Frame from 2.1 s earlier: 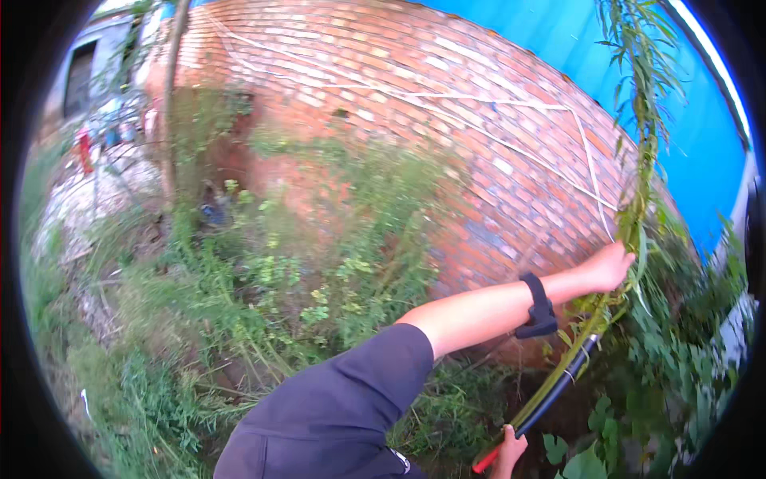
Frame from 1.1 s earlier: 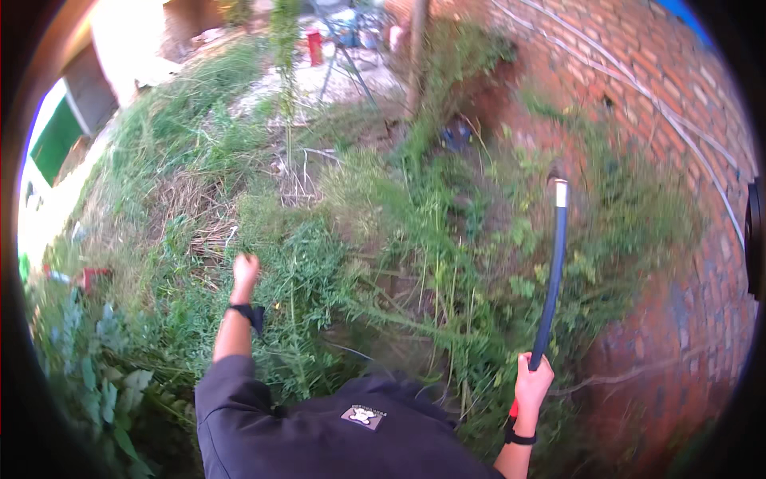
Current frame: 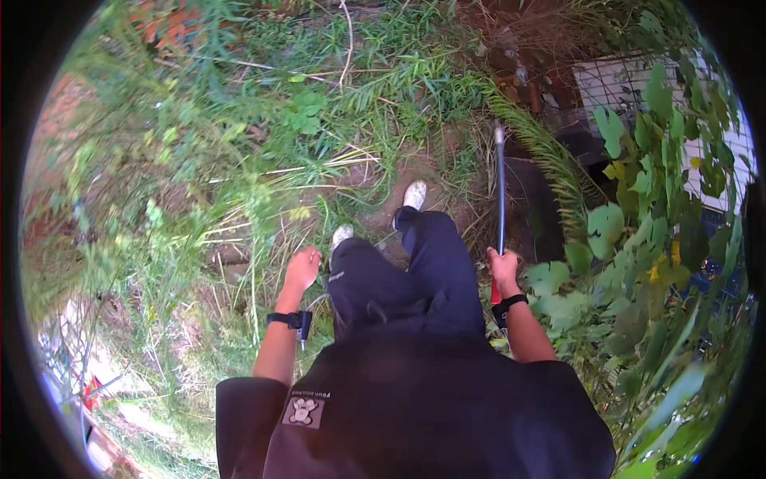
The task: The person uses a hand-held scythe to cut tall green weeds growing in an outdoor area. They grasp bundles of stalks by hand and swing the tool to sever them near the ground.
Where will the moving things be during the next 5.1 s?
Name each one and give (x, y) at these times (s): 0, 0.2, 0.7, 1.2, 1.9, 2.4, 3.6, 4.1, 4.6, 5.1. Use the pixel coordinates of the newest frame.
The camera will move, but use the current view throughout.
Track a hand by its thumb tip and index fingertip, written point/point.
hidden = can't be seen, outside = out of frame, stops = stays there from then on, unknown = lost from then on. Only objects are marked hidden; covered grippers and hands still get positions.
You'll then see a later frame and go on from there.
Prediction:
sickle with black shaft and red grip: (500, 204) (512, 154) (490, 78) (480, 52) (484, 63) (502, 61) (488, 61) (486, 50) (473, 52) (477, 86)
bundle of leafy weeds and pale dry stalks: hidden hidden (445, 69) (421, 94) (412, 97) (415, 102) (436, 81) (433, 71) (424, 44) (386, 84)
left hand: (316, 254)/(316, 257) (347, 219)/(346, 221) (431, 63)/(424, 50) (418, 99)/(410, 104) (406, 104)/(399, 109) (408, 112)/(401, 116) (431, 85)/(426, 70) (431, 78)/(426, 73) (420, 51)/(417, 49) (375, 94)/(374, 86)
right hand: (488, 250)/(489, 259) (488, 202)/(491, 212) (492, 102)/(490, 115) (480, 63)/(478, 73) (497, 84)/(504, 98) (509, 80)/(510, 92) (492, 82)/(490, 93) (490, 65)/(490, 75) (482, 69)/(484, 83) (485, 107)/(487, 117)

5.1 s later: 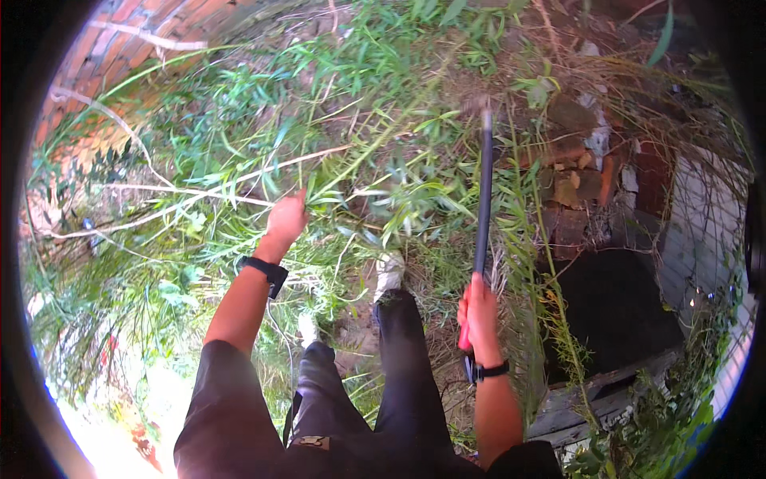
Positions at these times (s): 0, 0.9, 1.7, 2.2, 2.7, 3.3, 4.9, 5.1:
sickle with black shaft and red grip: (483, 216) (441, 206) (475, 313) (601, 404) hidden hidden hidden hidden
bundle of leafy weeds and pale dry stalks: (323, 186) (314, 170) (370, 246) (286, 262) hidden hidden hidden hidden
left hand: (301, 211)/(303, 193) (302, 189)/(292, 190) (360, 255)/(350, 249) (431, 308)/(397, 268) unknown
right hand: (476, 275)/(470, 299) (447, 263)/(445, 286) (463, 359)/(453, 377) (555, 426)/(518, 432) unknown

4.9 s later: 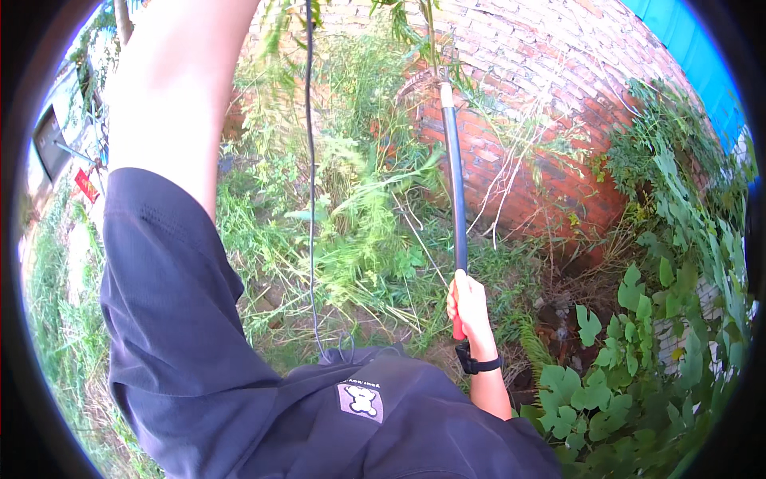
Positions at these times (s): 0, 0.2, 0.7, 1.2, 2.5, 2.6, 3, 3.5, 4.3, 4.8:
sickle with black shaft and red grip: (458, 198) (447, 178) (366, 165) (380, 240) (320, 110) (317, 110) (239, 82) (126, 192) (241, 250) (250, 282)
bundle of leafy weeds and pale dry stalks: hidden (200, 37) (63, 98) (121, 19) (116, 237) (117, 240) (77, 294) (125, 421) (169, 418) hidden
right hand: (457, 273)/(452, 293) (451, 268)/(449, 286) (413, 267)/(416, 282) (417, 302)/(425, 307) (332, 167)/(330, 194) (328, 166)/(326, 193) (250, 131)/(257, 164) (163, 214)/(188, 231) (280, 280)/(297, 297) (296, 301)/(314, 312)

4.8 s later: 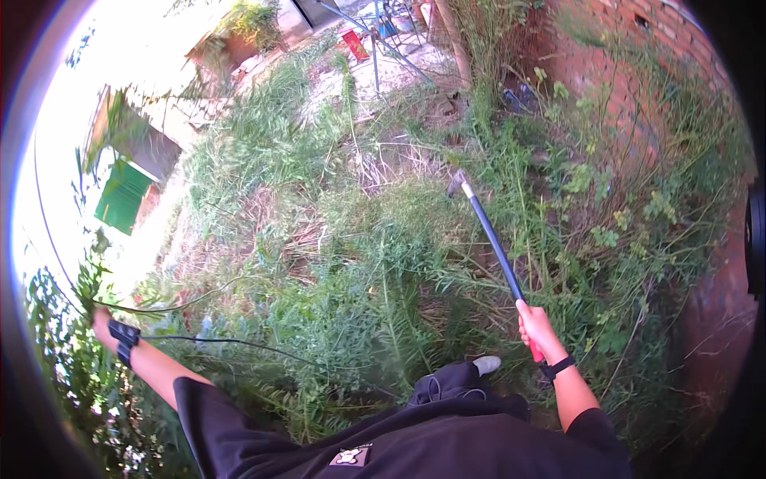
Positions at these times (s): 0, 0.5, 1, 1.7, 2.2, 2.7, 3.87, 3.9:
sickle with black shaft and red grip: (498, 249) (530, 260) (512, 272) (532, 397) (512, 444) (503, 441) (538, 445) (541, 445)
bundle of leafy weeds and pale dry stalks: (93, 287) (304, 120) hidden hidden hidden hidden hidden hidden
left hand: (99, 310)/(106, 313) (308, 134)/(301, 148) (383, 207)/(392, 210) (461, 309)/(453, 314) (531, 371)/(531, 368) (551, 365)/(569, 365) (550, 367)/(564, 367) (549, 368)/(562, 368)
right hand: (520, 301)/(523, 323) (548, 331)/(547, 353) (526, 356)/(535, 369) (515, 463)/(516, 467) (487, 449)/(475, 452) (483, 437)/(477, 435) (529, 437)/(524, 427) (532, 438)/(528, 429)

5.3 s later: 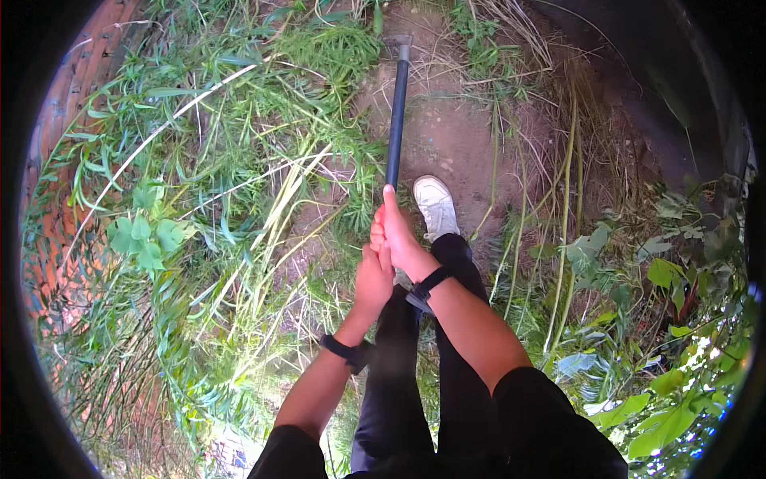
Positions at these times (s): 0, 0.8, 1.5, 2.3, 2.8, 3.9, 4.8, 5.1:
sickle with black shaft and red grip: (395, 141) (405, 104) (459, 145) (428, 164) (431, 147) (514, 154) (509, 158) (511, 161)
bundle of yellow-green stalks: hidden hidden (317, 145) (317, 145) (317, 145) (292, 155) (291, 171) (321, 195)
left hand: (384, 248)/(378, 259) (401, 197)/(414, 226) (310, 144)/(283, 126) (310, 201)/(288, 181) (328, 203)/(308, 185) (303, 177)/(297, 151) (302, 174)/(292, 169) (336, 197)/(327, 192)
right hand: (387, 189)/(381, 221) (399, 144)/(403, 177) (470, 209)/(474, 236) (435, 209)/(441, 240) (443, 193)/(446, 228) (518, 241)/(509, 267) (531, 246)/(529, 274) (534, 251)/(534, 281)

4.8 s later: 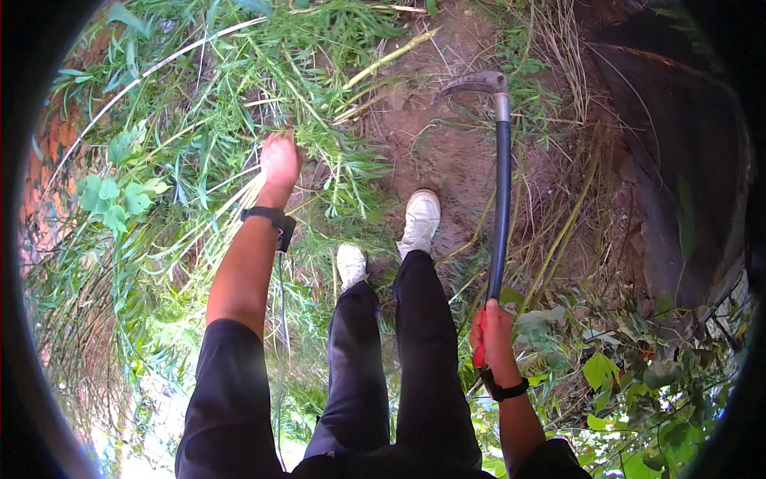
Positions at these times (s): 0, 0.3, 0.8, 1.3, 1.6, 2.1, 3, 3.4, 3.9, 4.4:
sickle with black shaft and red grip: (503, 210) (503, 214) (738, 293) (270, 310) (265, 373) outside (539, 235) (523, 234) (495, 223) (479, 222)
bundle of yellow-green stalks: (281, 156) (304, 194) (216, 370) (201, 450) (199, 430) (212, 416) (298, 259) stops
small feathery green weed clump: hidden hidden hidden hidden hidden hidden (371, 118) (334, 87) (226, 104) (98, 136)
left hand: (294, 150)/(286, 140) (320, 185)/(313, 177) (318, 288)/(312, 282) (340, 386)/(342, 373) (322, 385)/(318, 380) (324, 371)/(324, 365) (333, 167)/(310, 156) (363, 134)/(362, 147) (258, 156)/(262, 167) (87, 177)/(71, 175)
right hand: (490, 300)/(479, 324) (491, 306)/(481, 332) (575, 411)/(580, 411) (551, 448)/(565, 421) outside outside (506, 348)/(513, 353) (508, 348)/(517, 353) (494, 349)/(505, 358) (475, 345)/(487, 351)

